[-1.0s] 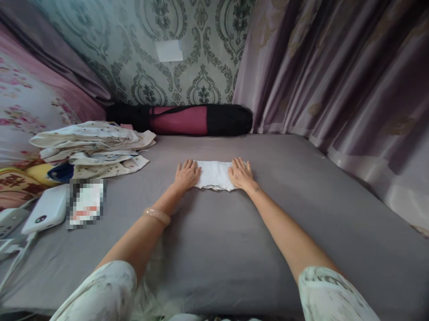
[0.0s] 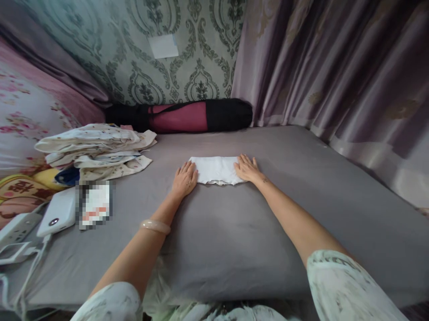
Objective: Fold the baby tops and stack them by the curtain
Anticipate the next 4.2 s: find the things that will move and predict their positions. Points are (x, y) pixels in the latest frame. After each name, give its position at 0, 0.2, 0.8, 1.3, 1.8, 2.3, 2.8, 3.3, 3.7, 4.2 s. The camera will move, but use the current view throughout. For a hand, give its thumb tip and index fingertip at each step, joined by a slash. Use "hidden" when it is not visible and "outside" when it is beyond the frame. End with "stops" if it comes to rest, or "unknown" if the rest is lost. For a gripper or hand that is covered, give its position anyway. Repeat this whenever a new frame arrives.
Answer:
left hand: (196, 172)/(195, 164) (197, 172)/(197, 164) (197, 173)/(198, 166) (196, 172)/(197, 166) (195, 172)/(196, 165) (187, 168)/(188, 163) (186, 164)/(187, 160) (190, 166)/(190, 160) (204, 175)/(200, 166) (202, 175)/(201, 165)
right hand: (235, 163)/(238, 157) (225, 162)/(227, 155) (216, 162)/(217, 156) (211, 164)/(213, 157) (203, 166)/(204, 159) (194, 166)/(197, 158) (188, 166)/(190, 158) (198, 160)/(199, 152) (209, 170)/(211, 160) (221, 165)/(224, 157)

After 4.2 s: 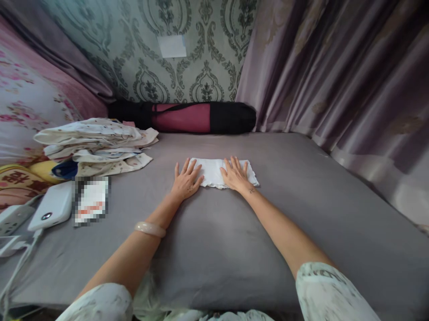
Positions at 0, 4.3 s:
folded plain white baby garment: (219, 173) (345, 197)
left hand: (203, 177)/(202, 167) (311, 190)/(306, 193)
right hand: (222, 168)/(225, 160) (390, 189)/(384, 186)

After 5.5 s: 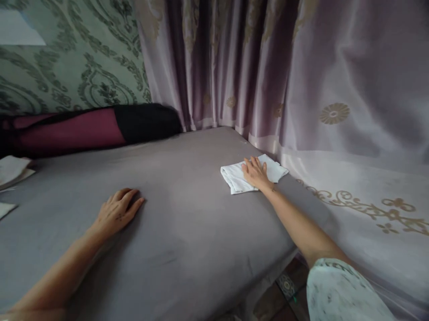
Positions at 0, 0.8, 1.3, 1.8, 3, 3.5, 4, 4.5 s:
white baby top with cartoon print: hidden outside outside outside outside outside (96, 168) (142, 177)
left hand: (142, 200)/(139, 191) (139, 201)/(139, 192) (141, 200)/(140, 192) (139, 199)/(139, 192) outside outside outside/(19, 130) (62, 156)/(106, 148)
right hand: (244, 165)/(245, 159) (235, 168)/(233, 160) (238, 170)/(241, 165) (186, 187)/(189, 176) (157, 213)/(162, 196) (156, 213)/(160, 197) (156, 209)/(155, 195) (145, 214)/(139, 203)

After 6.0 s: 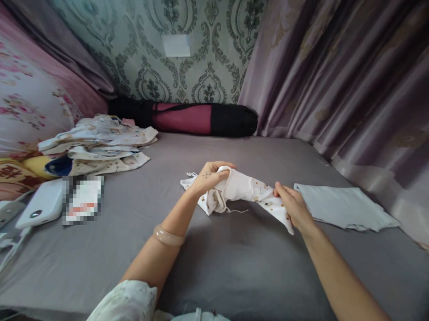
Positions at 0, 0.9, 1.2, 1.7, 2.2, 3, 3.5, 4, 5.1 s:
white baby top with cartoon print: (233, 188) (229, 191) (236, 183) (241, 179) (237, 175) (218, 177) (219, 160) (216, 154) (222, 201)
left hand: (230, 174)/(236, 171) (230, 167)/(225, 169) (229, 167)/(221, 172) (226, 175)/(221, 176) (216, 159)/(211, 162) (178, 136)/(181, 141) (180, 111)/(178, 114) unknown
right hand: (275, 182)/(277, 196) (237, 174)/(237, 176) (249, 167)/(249, 169) (258, 162)/(256, 164) (258, 161)/(255, 162) (260, 144)/(252, 143) (266, 122)/(261, 127) (257, 122)/(253, 127) (251, 150)/(253, 156)

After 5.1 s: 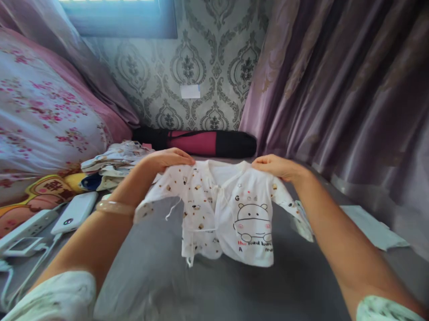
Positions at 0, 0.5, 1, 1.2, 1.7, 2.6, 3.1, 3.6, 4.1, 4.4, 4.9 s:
white baby top with cartoon print: (226, 210) (223, 216) (222, 215) (220, 205) (219, 198) (219, 194) stops
left hand: (195, 164)/(194, 166) (205, 185)/(206, 185) (209, 180)/(207, 182) (209, 174)/(206, 176) (209, 171)/(207, 172) (178, 189)/(173, 192) (179, 177)/(175, 177) (171, 177)/(172, 173) (169, 180)/(173, 174) (172, 179)/(170, 172) (216, 207)/(219, 203)
right hand: (249, 167)/(251, 172) (242, 187)/(240, 189) (236, 183)/(235, 186) (233, 178)/(233, 180) (231, 173)/(231, 174) (263, 195)/(264, 191) (271, 187)/(265, 186) (262, 189)/(257, 185) (252, 189)/(253, 182) (258, 187)/(258, 181) (273, 191)/(272, 190)

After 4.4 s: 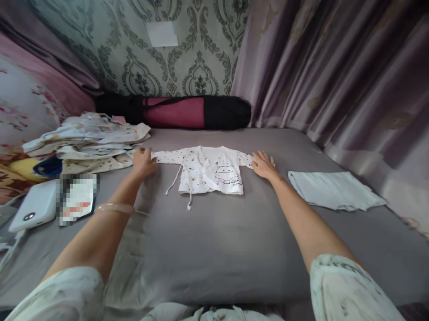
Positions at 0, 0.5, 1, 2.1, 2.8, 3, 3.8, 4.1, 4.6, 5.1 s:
left hand: (156, 158)/(152, 150) (207, 186)/(211, 181) (209, 192)/(205, 180) (204, 181)/(201, 183) (217, 189)/(212, 186) (205, 192)/(205, 187) (185, 190)/(189, 179) (184, 187)/(188, 180) (178, 192)/(183, 187) (188, 177)/(193, 176)
right hand: (252, 161)/(252, 154) (268, 164)/(266, 163) (262, 156)/(258, 152) (212, 166)/(212, 168) (203, 171)/(206, 180) (200, 173)/(207, 184) (238, 190)/(237, 181) (237, 189)/(235, 182) (241, 192)/(237, 185) (218, 163)/(218, 169)

